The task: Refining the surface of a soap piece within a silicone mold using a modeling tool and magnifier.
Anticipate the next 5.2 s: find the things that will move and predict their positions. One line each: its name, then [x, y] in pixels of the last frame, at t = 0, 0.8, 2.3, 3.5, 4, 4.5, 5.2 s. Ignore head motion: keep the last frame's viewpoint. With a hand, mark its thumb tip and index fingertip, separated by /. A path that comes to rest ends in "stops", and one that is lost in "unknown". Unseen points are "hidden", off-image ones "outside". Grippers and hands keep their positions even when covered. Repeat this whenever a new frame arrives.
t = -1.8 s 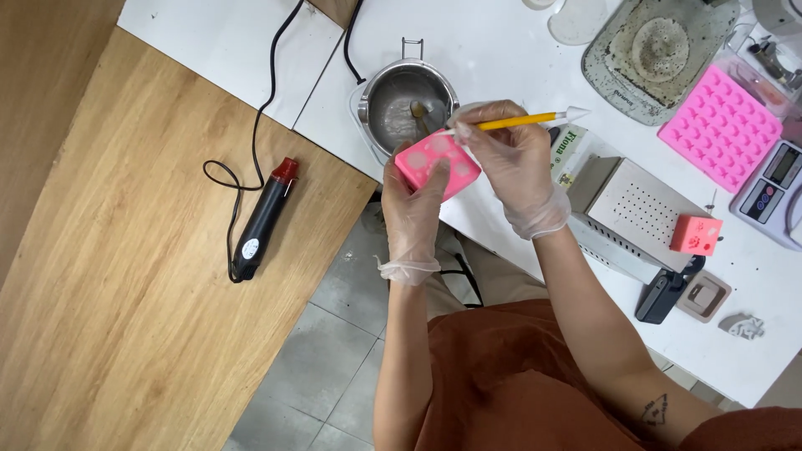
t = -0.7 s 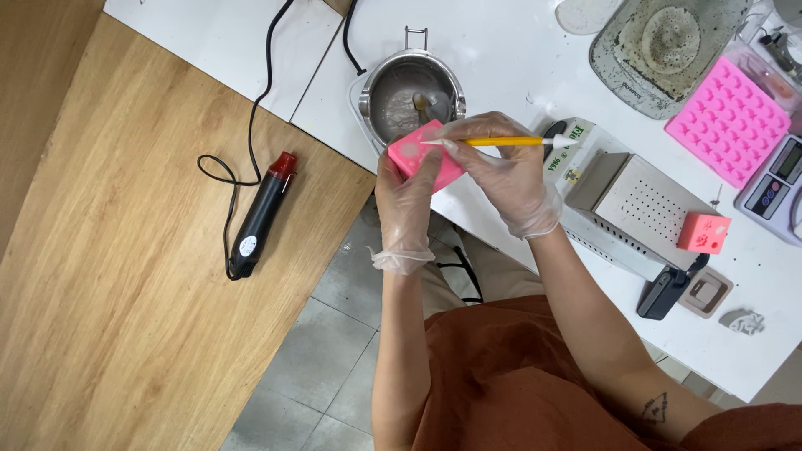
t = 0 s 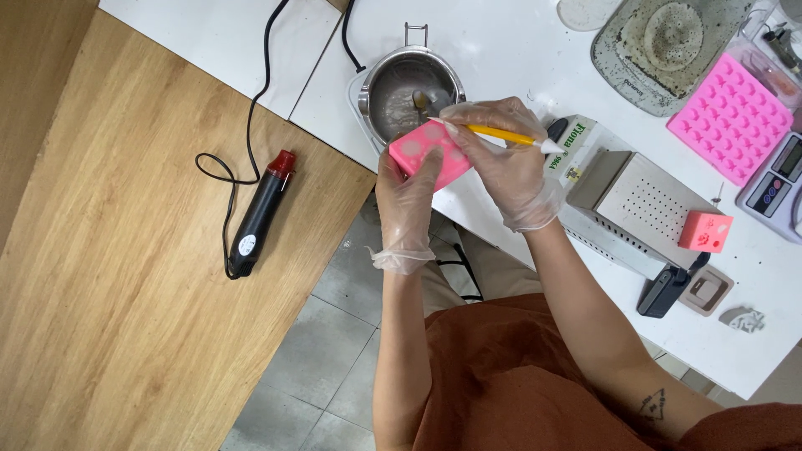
square pink silicone mold with white soap: [429, 154] [458, 216] [526, 413] [574, 301] [546, 320] [542, 326] [470, 217]
yellow modeling tool with white tips: [499, 134] [592, 148] [585, 336] [663, 251] [613, 259] [623, 270] [664, 160]
left hand: [433, 148]/[418, 134] [469, 205]/[434, 157] [496, 402]/[513, 392] [545, 330]/[534, 281] [563, 315]/[537, 286] [543, 307]/[526, 281] [460, 201]/[448, 190]
right hand: [450, 133]/[448, 118] [560, 134]/[538, 126] [552, 353]/[530, 333] [634, 266]/[596, 273] [598, 274]/[576, 282] [613, 288]/[578, 293] [640, 166]/[613, 164]

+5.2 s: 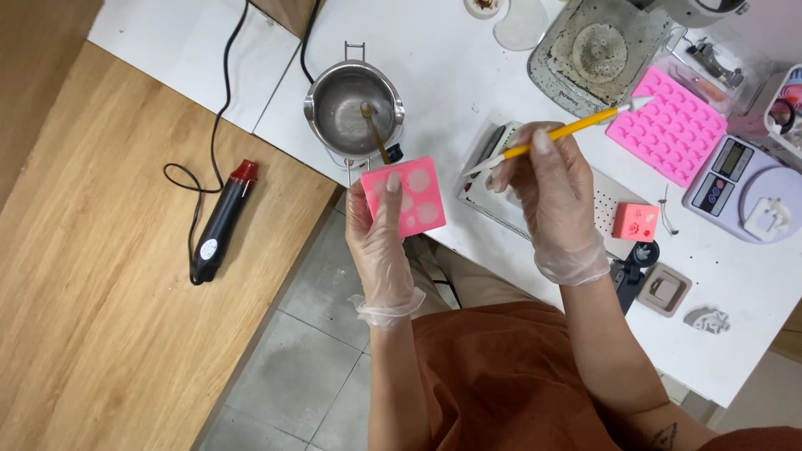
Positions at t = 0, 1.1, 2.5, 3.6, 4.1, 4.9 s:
square pink silicone mold with white soap: [403, 198] [388, 179] [374, 173] [364, 172] [361, 168] [356, 181]
yellow modeling tool with white tips: [559, 133] [496, 145] [468, 134] [460, 123] [462, 127] [478, 118]
left hand: [391, 182]/[383, 174] [391, 152]/[381, 154] [374, 147]/[365, 152] [372, 154]/[355, 153] [377, 156]/[353, 149] [344, 167]/[347, 170]
right hand: [539, 139]/[521, 141] [454, 143]/[464, 142] [427, 134]/[439, 136] [419, 125]/[433, 129] [412, 131]/[425, 129] [441, 116]/[451, 125]

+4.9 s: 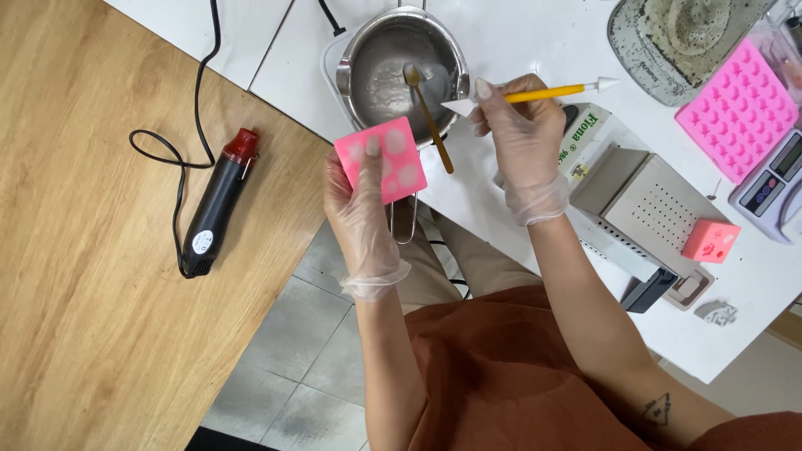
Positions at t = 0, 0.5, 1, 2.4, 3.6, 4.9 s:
square pink silicone mold with white soap: [381, 162] [381, 149] [414, 160] [444, 186] [444, 180] [447, 179]
yellow modeling tool with white tips: [530, 95] [582, 95] [603, 126] [596, 205] [592, 190] [591, 181]
left hand: [369, 143]/[369, 146] [378, 143]/[371, 131] [422, 189]/[396, 131] [475, 192]/[433, 140] [469, 181]/[434, 144] [472, 179]/[440, 146]
right hand: [485, 87]/[494, 100] [524, 83]/[535, 92] [555, 116]/[558, 124] [516, 188]/[528, 175] [511, 172]/[534, 172] [512, 170]/[526, 169]

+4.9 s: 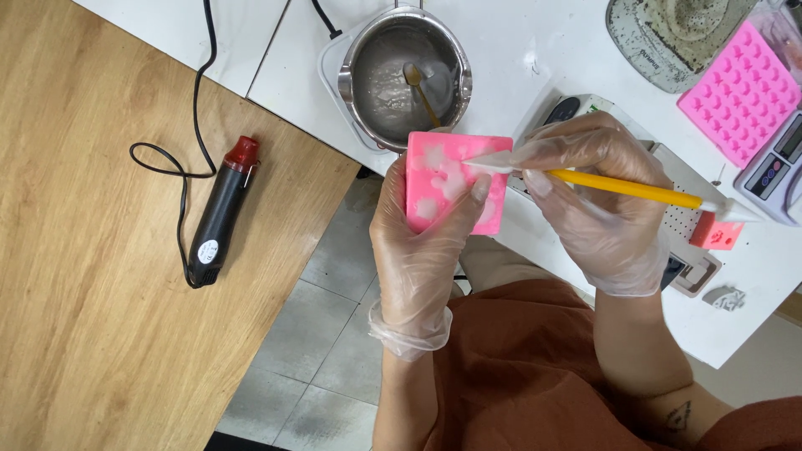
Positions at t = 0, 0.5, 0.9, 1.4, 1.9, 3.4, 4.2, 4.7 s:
square pink silicone mold with white soap: [456, 183] [450, 180] [442, 179] [429, 177] [420, 172] [457, 190] [532, 325] outside
yellow modeling tool with white tips: [609, 184] [596, 175] [574, 164] [557, 141] [560, 145] [645, 187] [717, 411] outside
left hand: [483, 183]/[448, 148] [477, 182]/[442, 147] [464, 175]/[431, 149] [451, 175]/[421, 149] [443, 177]/[408, 144] [489, 237]/[425, 145] [569, 358]/[459, 250] outside/[501, 428]
right hand: [524, 173]/[540, 172] [517, 163]/[536, 168] [499, 152]/[508, 148] [487, 140]/[496, 130] [489, 135]/[505, 135] [573, 175]/[579, 173] [613, 357]/[638, 352] outside

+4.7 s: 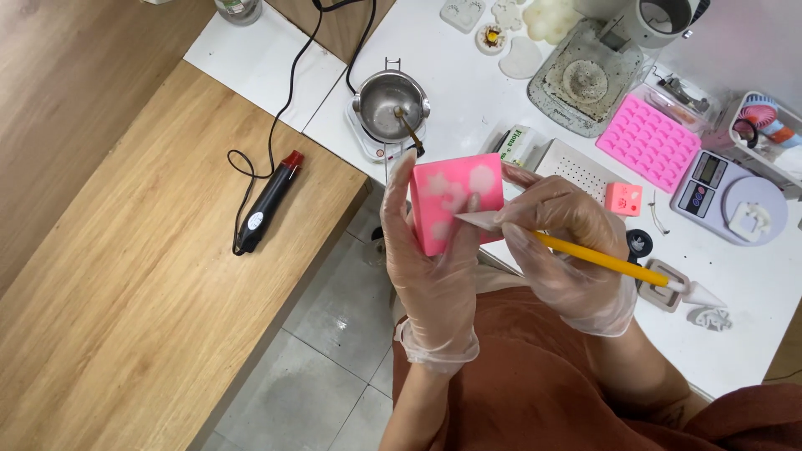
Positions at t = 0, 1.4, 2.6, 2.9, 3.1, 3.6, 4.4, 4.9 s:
square pink silicone mold with white soap: [456, 202] [530, 232] [523, 248] [525, 263] [522, 264] [526, 261] [526, 240] [519, 239]
yellow modeling tool with white tips: [586, 254] [640, 224] [618, 228] [611, 227] [609, 227] [609, 219] [612, 216] [600, 210]
left hand: [482, 210]/[411, 159] [518, 229]/[506, 183] [497, 208]/[497, 223] [490, 210]/[493, 244] [484, 206]/[491, 242] [479, 198]/[498, 223] [490, 201]/[501, 226] [481, 194]/[501, 209]
right hand: [506, 229]/[521, 221] [557, 198]/[580, 200] [532, 213]/[562, 214] [527, 222]/[558, 219] [525, 222]/[556, 219] [531, 220]/[556, 216] [538, 203]/[562, 208] [527, 198]/[550, 203]

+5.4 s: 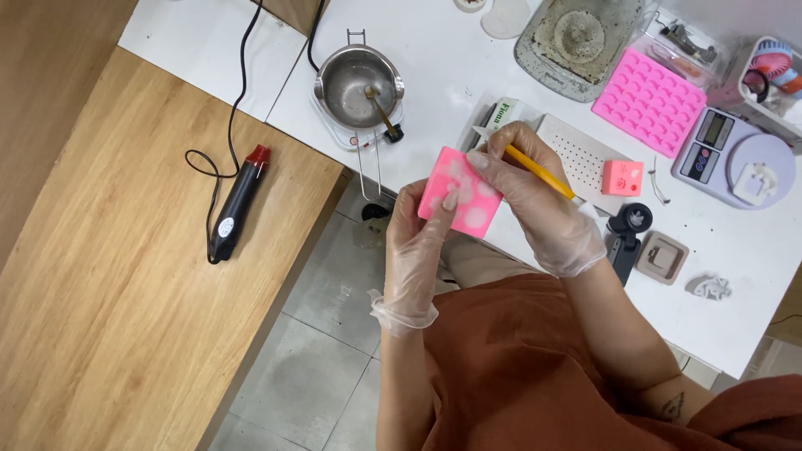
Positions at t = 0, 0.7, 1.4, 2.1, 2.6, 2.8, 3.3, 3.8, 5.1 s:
square pink silicone mold with white soap: [461, 192] [391, 132] [385, 131] stops
yellow modeling tool with white tips: [535, 169] [460, 129] [431, 131] [432, 122] [428, 124] [425, 122] [428, 126] [430, 127] [432, 112]
left hand: [448, 195]/[445, 186] [376, 132]/[377, 130] [378, 129]/[376, 127] [374, 127]/[371, 127] stops
right hand: [481, 157]/[490, 161] [422, 126]/[434, 113] [406, 132]/[397, 122] [401, 126]/[399, 113] [400, 128]/[392, 112] [400, 121]/[395, 107] [400, 128]/[392, 113] [404, 128]/[400, 114] [405, 113]/[399, 102]

